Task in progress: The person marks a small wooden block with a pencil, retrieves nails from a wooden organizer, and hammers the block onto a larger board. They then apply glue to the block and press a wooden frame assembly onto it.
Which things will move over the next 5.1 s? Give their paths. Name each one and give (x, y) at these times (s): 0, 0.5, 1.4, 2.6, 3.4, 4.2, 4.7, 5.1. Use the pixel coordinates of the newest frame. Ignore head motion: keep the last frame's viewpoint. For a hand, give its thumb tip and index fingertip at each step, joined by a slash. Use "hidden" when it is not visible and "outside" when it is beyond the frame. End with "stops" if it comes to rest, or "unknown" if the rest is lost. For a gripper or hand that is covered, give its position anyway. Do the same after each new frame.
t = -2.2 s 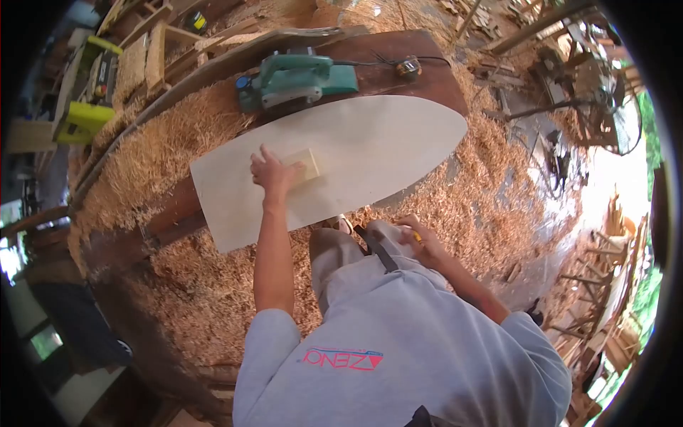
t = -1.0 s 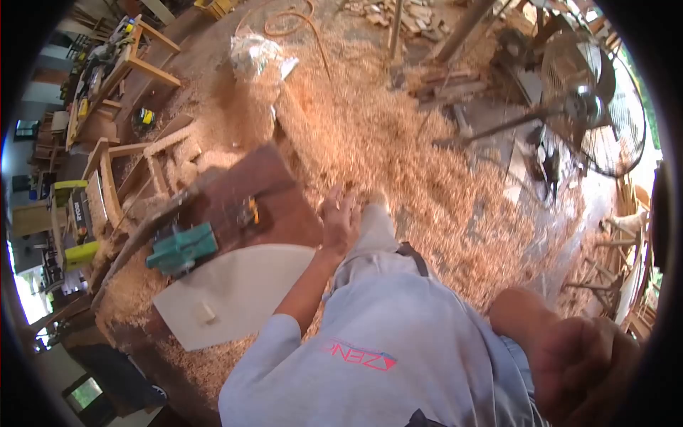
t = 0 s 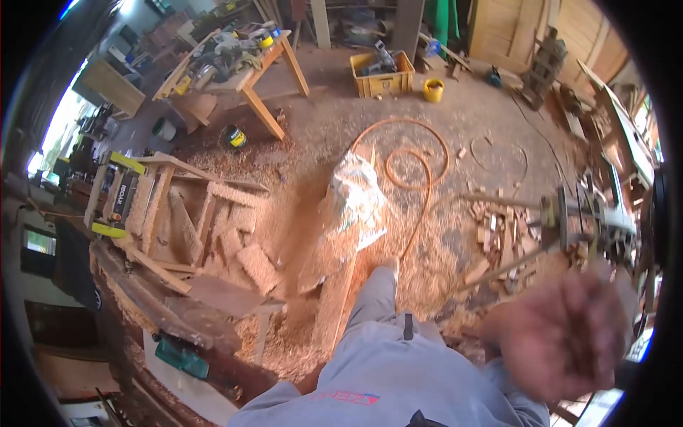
left hand: (327, 359)/(322, 358) (343, 147)/(339, 150) (282, 45)/(282, 48) (245, 33)/(242, 37) (247, 39)/(249, 41) (248, 35)/(247, 39) (246, 30)/(245, 33) (246, 29)/(245, 32)
right hand: (599, 366)/(585, 349) (466, 209)/(470, 209) (302, 1)/(302, 2) (251, 22)/(251, 23) (251, 39)/(252, 40) stops

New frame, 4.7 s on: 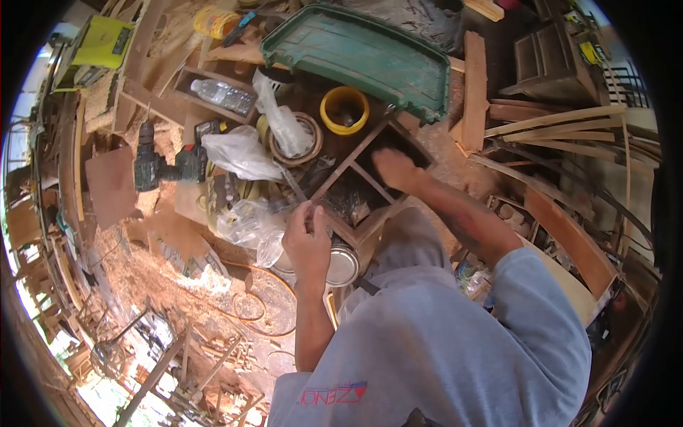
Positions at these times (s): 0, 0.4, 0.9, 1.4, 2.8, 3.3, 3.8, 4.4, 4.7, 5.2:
bunch of small nails: hidden hidden (382, 176) (387, 175) (340, 232) (349, 215) (335, 238) (332, 244) (326, 250) (312, 279)
left hand: (319, 209)/(311, 202) (317, 212)/(310, 206) (341, 184)/(344, 180) (380, 173)/(387, 163) (346, 226)/(346, 220) (337, 202)/(348, 210) (322, 220)/(334, 233) (321, 228)/(333, 241) (314, 235)/(327, 248) (299, 265)/(312, 276)
right hand: (381, 164)/(380, 161) (379, 164)/(379, 164) (386, 172)/(386, 168) (396, 165)/(390, 170) (375, 164)/(378, 160) (390, 192)/(391, 187) (377, 150)/(376, 149) (377, 162)/(378, 161) (379, 160)/(380, 159) (380, 156)/(383, 148)

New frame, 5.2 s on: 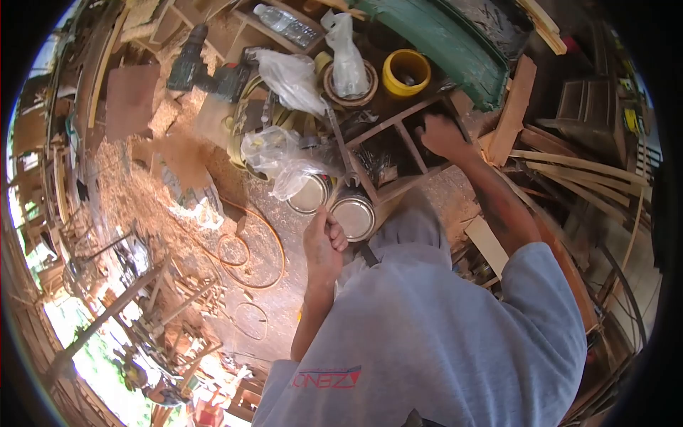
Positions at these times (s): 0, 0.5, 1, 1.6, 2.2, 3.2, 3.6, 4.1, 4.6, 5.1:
bunch of small nails: (329, 222) (312, 238) (185, 293) hidden hidden hidden hidden hidden hidden hidden
left hand: (319, 204)/(330, 219) (305, 232)/(314, 220) (183, 294)/(187, 289) (157, 268)/(159, 270) (183, 267)/(187, 268) (97, 227)/(99, 226) (99, 215)/(101, 215) (64, 168)/(66, 168) (76, 169)/(77, 169) (72, 154)/(73, 154)
right hand: (422, 128)/(427, 122) (363, 207)/(361, 201) (183, 292)/(182, 281) (140, 246)/(145, 239) (90, 223)/(93, 218) (82, 203)/(83, 199) (73, 170)/(75, 167) (64, 144)/(66, 143) (53, 120)/(53, 116) (54, 106)/(53, 102)

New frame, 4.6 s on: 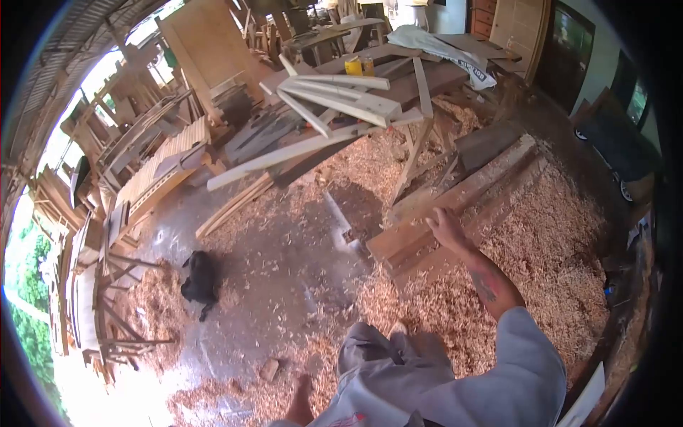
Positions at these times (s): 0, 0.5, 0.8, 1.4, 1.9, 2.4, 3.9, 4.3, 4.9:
claw hammer with orange handle: hidden hidden hidden hidden hidden hidden (563, 322) outside outside
left hand: (314, 376)/(313, 374) (313, 312)/(315, 315) (302, 309)/(299, 313) (311, 288)/(316, 289) (373, 148)/(381, 148) (363, 123)/(375, 117) (391, 237)/(390, 239) (525, 347)/(520, 351) outside
right hand: (429, 217)/(435, 205) (392, 137)/(396, 123) (389, 133)/(391, 126) (386, 118)/(389, 115) (386, 123)/(390, 120) (382, 133)/(388, 135) (521, 349)/(532, 333) outside outside

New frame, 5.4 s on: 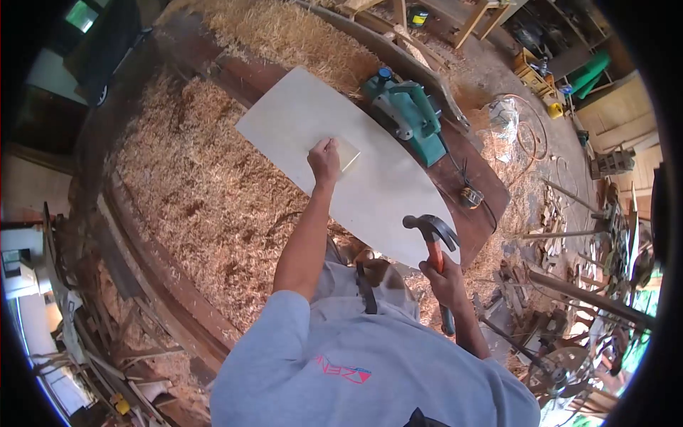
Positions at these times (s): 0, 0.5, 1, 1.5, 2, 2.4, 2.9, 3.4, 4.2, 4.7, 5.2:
claw hammer with orange handle: (437, 257) (402, 181) (359, 136) (363, 127) (382, 125) (366, 138) (367, 117) (360, 139) (379, 100) (387, 127) (414, 209)
left hand: (334, 138)/(334, 142) (336, 137)/(337, 136) (340, 143)/(340, 136) (340, 144)/(340, 138) (385, 161)/(377, 164) (376, 165)/(372, 168) (377, 168)/(372, 169) (379, 175)/(374, 176) (380, 172)/(374, 171) (379, 169)/(374, 169) (352, 169)/(325, 147)
right hand: (422, 264)/(428, 268) (395, 185)/(397, 197) (354, 129)/(362, 142) (362, 124)/(364, 140) (383, 123)/(381, 138) (365, 134)/(368, 148) (363, 119)/(362, 133) (365, 133)/(370, 147) (379, 96)/(368, 113) (387, 127)/(381, 145) (412, 215)/(420, 217)

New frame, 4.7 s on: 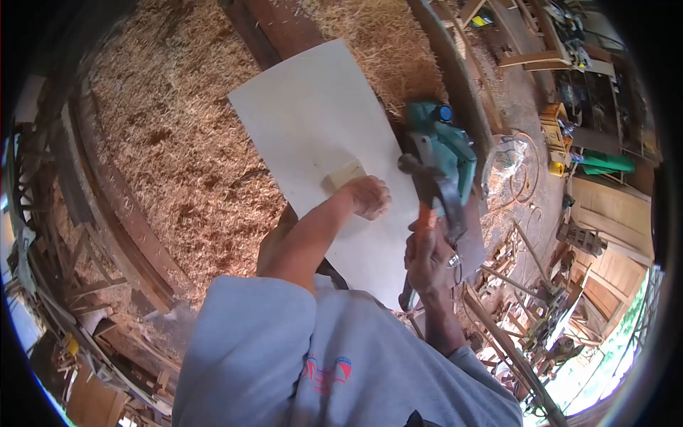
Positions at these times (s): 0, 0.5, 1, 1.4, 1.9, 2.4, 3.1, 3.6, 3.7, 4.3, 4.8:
small wooden block: (346, 175) (354, 181) (375, 155) (242, 210) (225, 370) (220, 407) (159, 418) (136, 409) (134, 410) (110, 396) (99, 384)
claw hammer with orange handle: (427, 219) (399, 254) (390, 250) (393, 244) (404, 230) hidden hidden hidden hidden hidden hidden
wooden glue stick: hidden hidden hidden hidden hidden hidden hidden (74, 360) (74, 360) (73, 354) (90, 388)
left hand: (383, 205)/(378, 202) (357, 200)/(336, 162) (379, 173)/(360, 159) (209, 219)/(261, 211) (229, 372)/(236, 363) (222, 410)/(223, 399) (167, 424)/(158, 412) (142, 414)/(135, 402) (140, 414)/(135, 404) (115, 402)/(109, 394) (104, 391)/(99, 384)
right hand: (430, 231)/(408, 228) (395, 260)/(401, 262) (384, 255)/(393, 259) (386, 251)/(394, 253) (399, 233)/(402, 215) (258, 307)/(257, 296) (114, 394)/(108, 396) (76, 364)/(73, 365) (74, 357)/(71, 357) (72, 352)/(70, 350) (90, 387)/(88, 385)

